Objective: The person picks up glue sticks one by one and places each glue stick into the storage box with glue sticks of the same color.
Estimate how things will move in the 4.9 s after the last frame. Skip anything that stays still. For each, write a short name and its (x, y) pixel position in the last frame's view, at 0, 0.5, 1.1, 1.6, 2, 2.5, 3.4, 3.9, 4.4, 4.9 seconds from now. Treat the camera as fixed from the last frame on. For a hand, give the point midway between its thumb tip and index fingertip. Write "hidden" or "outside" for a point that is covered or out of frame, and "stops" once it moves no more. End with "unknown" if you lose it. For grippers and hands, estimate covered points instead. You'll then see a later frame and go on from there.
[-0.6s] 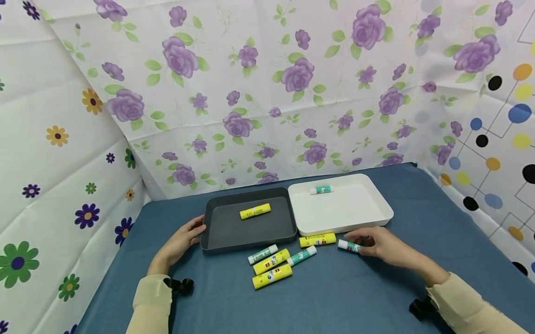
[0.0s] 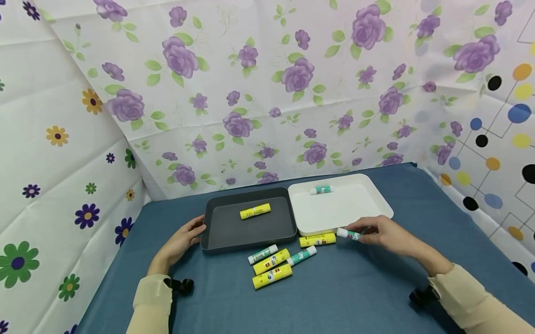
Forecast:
green and white glue stick: (351, 235) (349, 209) (337, 192) (330, 187) (330, 189) (351, 220) stops
right hand: (345, 232) (345, 206) (336, 185) (330, 183) (332, 186) (336, 191) (334, 191) (335, 191) (330, 189) (325, 191)

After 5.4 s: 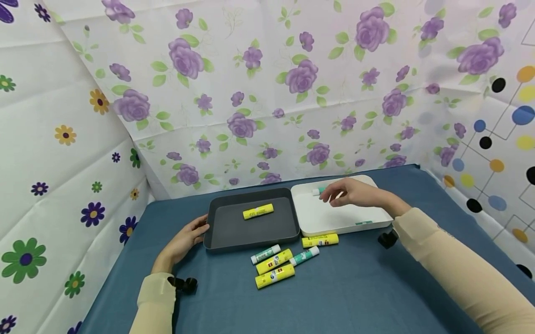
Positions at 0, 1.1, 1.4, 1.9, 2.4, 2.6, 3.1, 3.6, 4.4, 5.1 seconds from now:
right hand: (320, 201) (302, 231) (297, 239) (286, 254) (280, 262) (279, 264) (275, 272) (273, 276) (272, 278) (274, 264)

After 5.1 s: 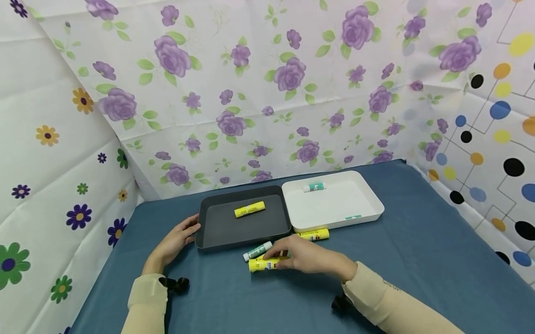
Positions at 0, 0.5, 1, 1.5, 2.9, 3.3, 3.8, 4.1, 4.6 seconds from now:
yellow glue stick: (269, 264) (274, 220) (268, 207) (265, 202) (251, 208) (252, 213) (253, 216) stops
right hand: (266, 260) (271, 219) (266, 205) (263, 201) (248, 205) (248, 210) (249, 214) stops

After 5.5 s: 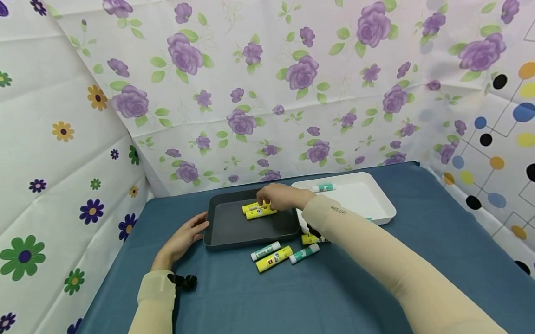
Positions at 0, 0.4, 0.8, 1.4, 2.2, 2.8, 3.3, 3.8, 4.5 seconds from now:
right hand: (261, 206) (264, 205) (268, 211) (289, 228) (299, 239) (301, 248) (301, 253) (301, 254) (304, 248)

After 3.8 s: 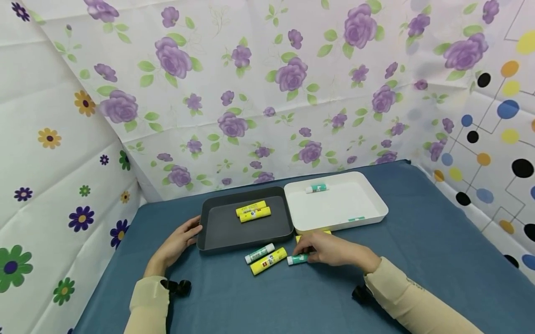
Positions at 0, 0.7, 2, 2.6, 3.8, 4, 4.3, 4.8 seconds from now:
green and white glue stick: (302, 259) (304, 252) (323, 215) (336, 192) (335, 185) (336, 186) stops
right hand: (296, 255) (298, 249) (318, 213) (330, 190) (331, 184) (333, 185) stops

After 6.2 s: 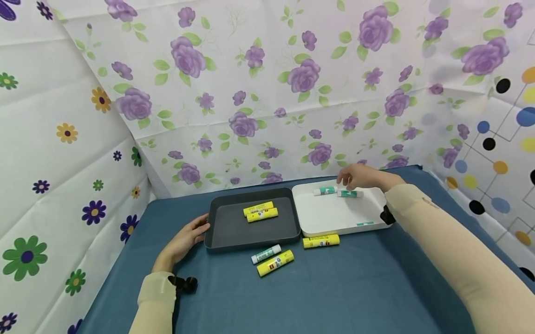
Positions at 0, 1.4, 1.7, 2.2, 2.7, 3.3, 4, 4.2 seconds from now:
right hand: (337, 186) (325, 209) (324, 214) (322, 228) (319, 235) (317, 242) (317, 244) (316, 246)

